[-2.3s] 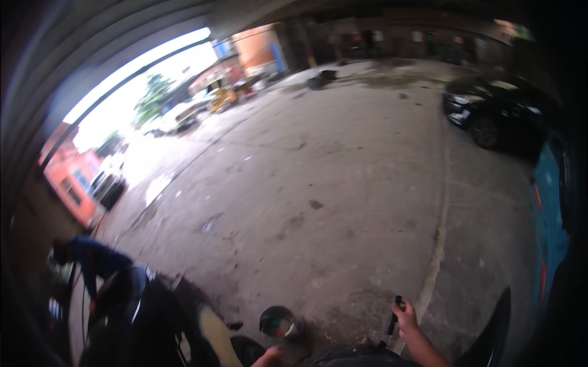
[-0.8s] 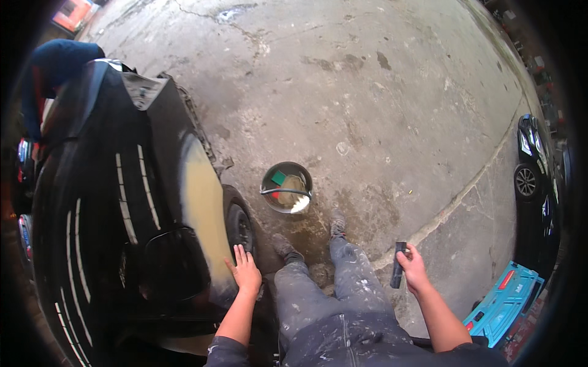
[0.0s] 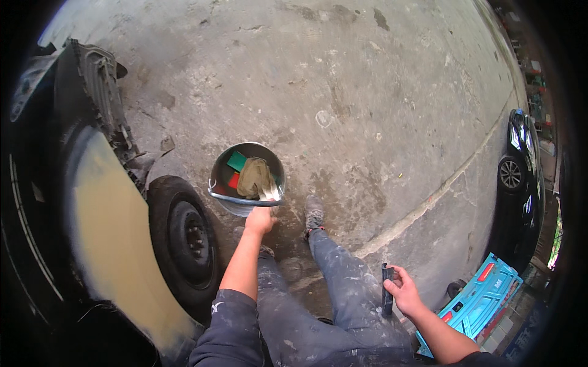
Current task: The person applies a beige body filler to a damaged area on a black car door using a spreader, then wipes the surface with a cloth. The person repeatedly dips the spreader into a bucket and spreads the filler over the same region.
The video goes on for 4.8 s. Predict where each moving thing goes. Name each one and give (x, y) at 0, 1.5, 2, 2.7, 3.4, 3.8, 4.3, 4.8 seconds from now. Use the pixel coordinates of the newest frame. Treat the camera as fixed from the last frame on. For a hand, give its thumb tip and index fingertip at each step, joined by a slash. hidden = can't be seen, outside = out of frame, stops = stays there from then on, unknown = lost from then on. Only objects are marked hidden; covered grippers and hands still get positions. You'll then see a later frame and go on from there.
black sanding block with sandpaper: (388, 290) (379, 266) (367, 280) (143, 238) (86, 152) (89, 121) (89, 110) (90, 125)
off-white cloth: (257, 180) (262, 188) (228, 227) hidden hidden hidden hidden hidden
left hand: (274, 218)/(270, 201) (259, 192)/(254, 187) (225, 239)/(216, 226) unknown
right hand: (384, 284)/(387, 268) (376, 262)/(378, 244) (362, 276)/(361, 253) (139, 260)/(141, 224) (78, 176)/(87, 156) (77, 141)/(90, 131) (78, 127)/(90, 122) (76, 134)/(90, 127)

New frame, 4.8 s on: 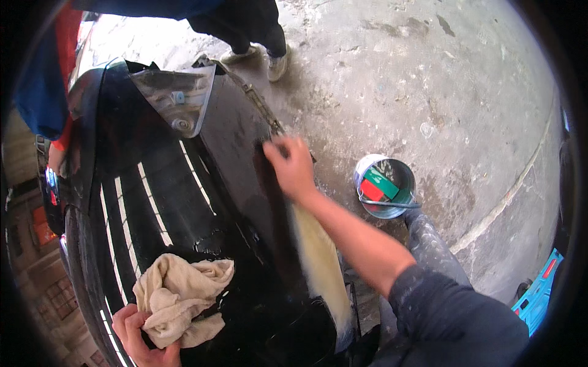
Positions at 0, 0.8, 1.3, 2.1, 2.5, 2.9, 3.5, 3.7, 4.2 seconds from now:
black sanding block with sandpaper: (279, 149) (294, 152) (285, 138) (304, 207) (305, 197) (298, 156) (305, 237) (292, 169) (291, 159)
off-white cloth: (181, 298) (182, 300) (181, 299) (182, 300) (182, 301) (182, 300) (188, 300) (201, 288) (203, 286)
left hand: (170, 327)/(145, 309) (170, 332)/(143, 318) (169, 328)/(144, 309) (171, 331)/(143, 318) (173, 331)/(144, 321) (173, 332)/(144, 323) (174, 332)/(151, 315) (182, 325)/(158, 311) (184, 324)/(163, 306)
right hand: (267, 156)/(275, 150) (281, 159)/(286, 156) (278, 153)/(284, 150) (289, 196)/(296, 187) (291, 185)/(297, 178) (287, 160)/(290, 158) (290, 230)/(296, 216) (282, 183)/(287, 175) (283, 172)/(289, 168)

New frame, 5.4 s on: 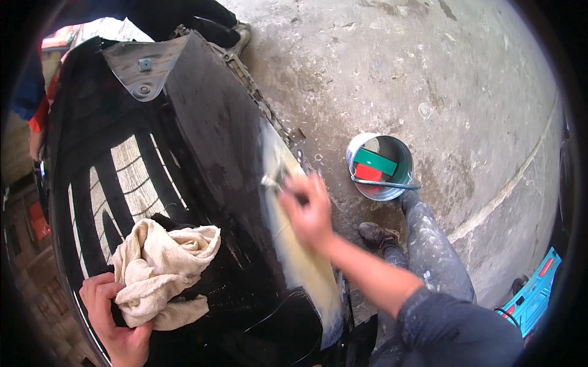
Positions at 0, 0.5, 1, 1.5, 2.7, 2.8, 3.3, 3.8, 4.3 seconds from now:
black sanding block with sandpaper: (288, 185) (283, 224) (286, 264) (287, 264) (248, 139) (270, 210) (278, 240) (287, 269) (287, 273)
off-white cloth: (164, 272) (156, 261) (210, 345) (235, 351) (251, 349) (252, 348) (250, 349) (245, 350) (241, 349)
left hand: (142, 313)/(117, 289) (140, 300)/(115, 277) outside (229, 365)/outside outside outside outside outside outside
right hand: (276, 188)/(284, 177) (264, 225)/(273, 208) (266, 263)/(273, 245) (269, 267)/(276, 250) (240, 164)/(252, 153) (252, 221)/(262, 200) (261, 245)/(268, 225) (267, 274)/(273, 256) (265, 285)/(270, 266)

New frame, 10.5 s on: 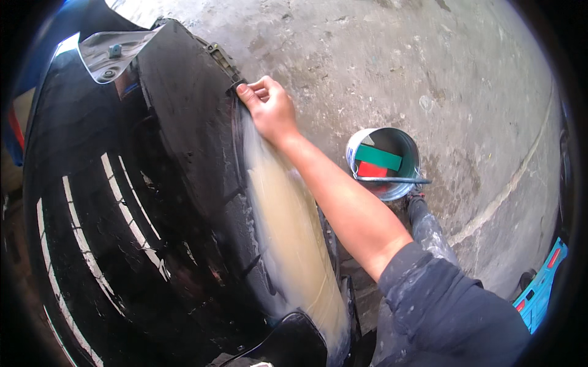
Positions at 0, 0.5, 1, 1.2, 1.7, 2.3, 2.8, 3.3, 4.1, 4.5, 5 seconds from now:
black sanding block with sandpaper: (243, 91) (260, 124) (266, 186) (283, 241) (275, 248) (311, 311) (297, 242) (287, 189) (282, 194) (304, 278) (291, 287)
right hand: (241, 107)/(255, 108) (249, 155)/(264, 148) (251, 211)/(265, 196) (267, 261)/(280, 242) (263, 272)/(273, 253) (286, 308)/(296, 292) (280, 241)/(293, 228) (273, 204)/(287, 193) (269, 209)/(282, 196) (279, 285)/(289, 263) (265, 290)/(277, 267)

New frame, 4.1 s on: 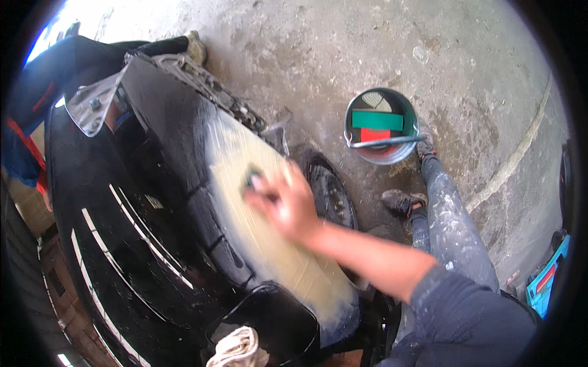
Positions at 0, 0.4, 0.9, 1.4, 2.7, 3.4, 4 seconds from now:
black sanding block with sandpaper: (258, 184) (286, 261) (272, 270) (268, 237) (427, 93) (477, 78) (471, 86)
off-white cloth: (237, 349) (235, 355) (238, 352) (243, 347) (183, 120) (397, 101) (409, 51)
left hand: outside outside outside outside (225, 161)/(220, 162) (380, 150)/(371, 140) (379, 118)/(362, 109)
right hand: (247, 201)/(260, 186) (263, 268)/(272, 248) (250, 274)/(256, 253) (241, 229)/(255, 214) (424, 61)/(404, 66) (471, 51)/(458, 58) (461, 55)/(453, 67)

